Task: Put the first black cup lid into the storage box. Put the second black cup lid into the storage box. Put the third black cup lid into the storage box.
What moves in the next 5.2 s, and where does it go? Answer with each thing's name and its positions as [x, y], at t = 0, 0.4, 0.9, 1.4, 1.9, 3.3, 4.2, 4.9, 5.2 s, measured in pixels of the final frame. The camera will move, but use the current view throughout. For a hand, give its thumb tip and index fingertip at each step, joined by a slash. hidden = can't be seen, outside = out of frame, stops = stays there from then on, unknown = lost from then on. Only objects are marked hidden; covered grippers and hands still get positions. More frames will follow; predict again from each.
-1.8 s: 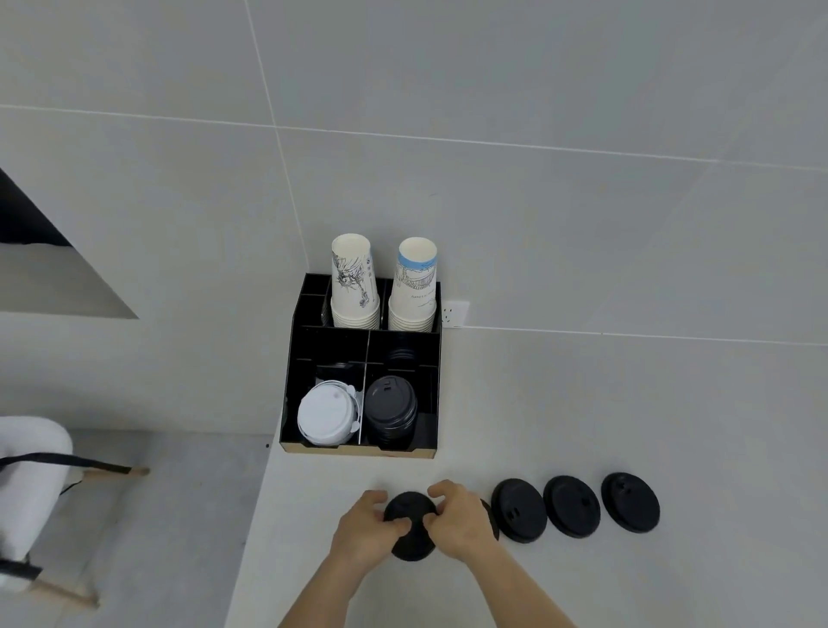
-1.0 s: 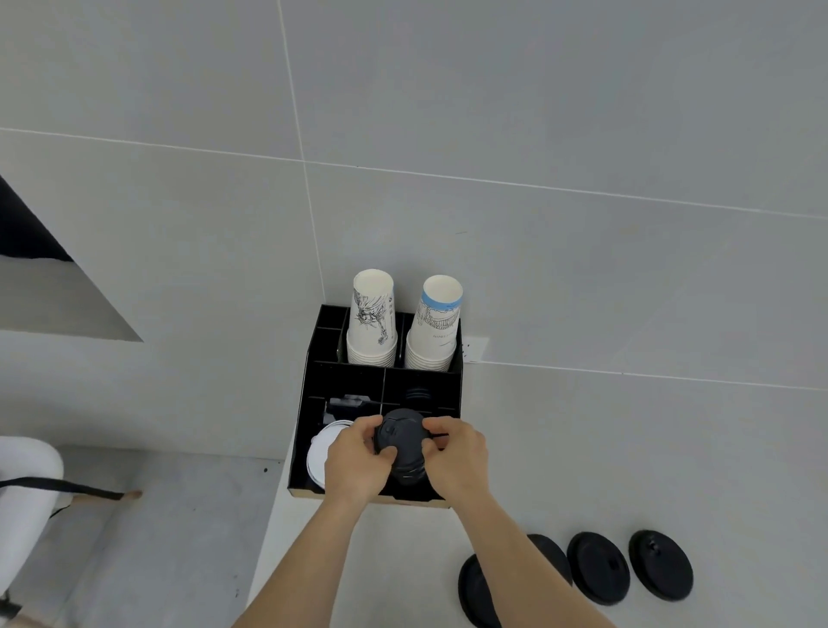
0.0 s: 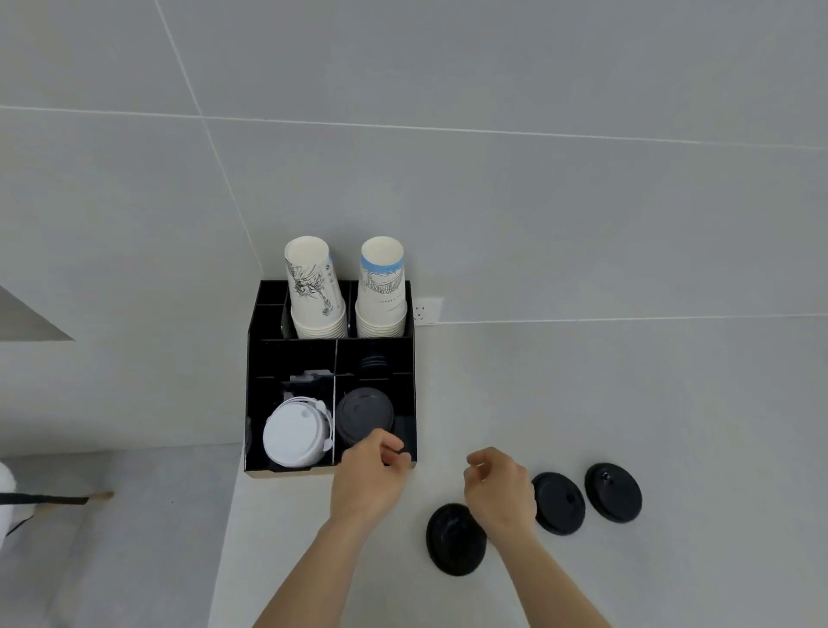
black cup lid: [455, 539] [457, 541] [439, 481] [362, 408] [364, 412] [368, 413] hidden hidden hidden
black cup lid: [511, 509] [511, 509] [511, 509] [511, 509] [511, 509] [500, 480] [362, 410] [372, 411] [372, 411]
left hand: [405, 455]/[403, 448] [451, 529]/[429, 504] [425, 474]/[416, 459] [344, 409]/[337, 389] [351, 425]/[338, 397] [498, 487]/[481, 454] [352, 422]/[339, 398] [378, 394]/[368, 366] [505, 414]/[498, 396]
right hand: [476, 469]/[470, 459] [479, 533]/[485, 521] [468, 469]/[464, 460] [392, 406]/[384, 395] [386, 417]/[386, 393] [526, 477]/[527, 469] [385, 413]/[383, 393] [441, 405]/[438, 395] [552, 440]/[550, 431]

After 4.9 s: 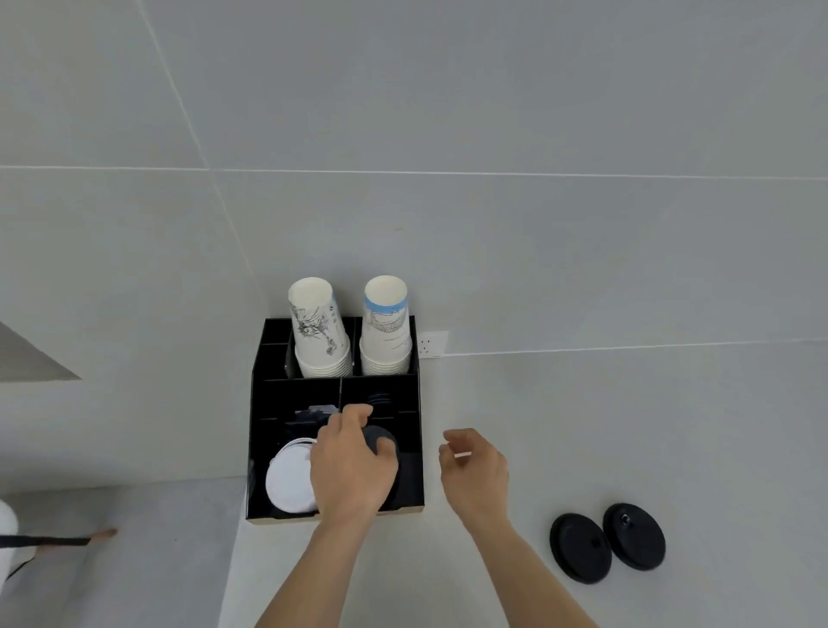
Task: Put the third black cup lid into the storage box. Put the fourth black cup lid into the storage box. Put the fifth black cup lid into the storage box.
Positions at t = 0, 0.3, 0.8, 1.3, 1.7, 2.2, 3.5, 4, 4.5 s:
black cup lid: [580, 548] [579, 547] [578, 546] [527, 472] [400, 431] [369, 454] stops
black cup lid: [634, 536] [634, 536] [634, 536] [634, 536] [634, 536] [634, 536] [629, 535] [623, 533] [511, 433]
left hand: [383, 438]/[372, 409] [514, 457]/[506, 437] [609, 573]/[582, 527] [526, 475]/[515, 451] [386, 436]/[377, 420] [357, 469]/[343, 442] [619, 506]/[593, 476] [664, 558]/[634, 518] [506, 429]/[507, 415]
right hand: [447, 448]/[444, 436] [565, 484]/[563, 473] [614, 563]/[617, 553] [565, 481]/[560, 473] [427, 432]/[431, 425] [386, 459]/[387, 442] [658, 515]/[664, 500] [665, 539]/[662, 520] [552, 435]/[545, 423]

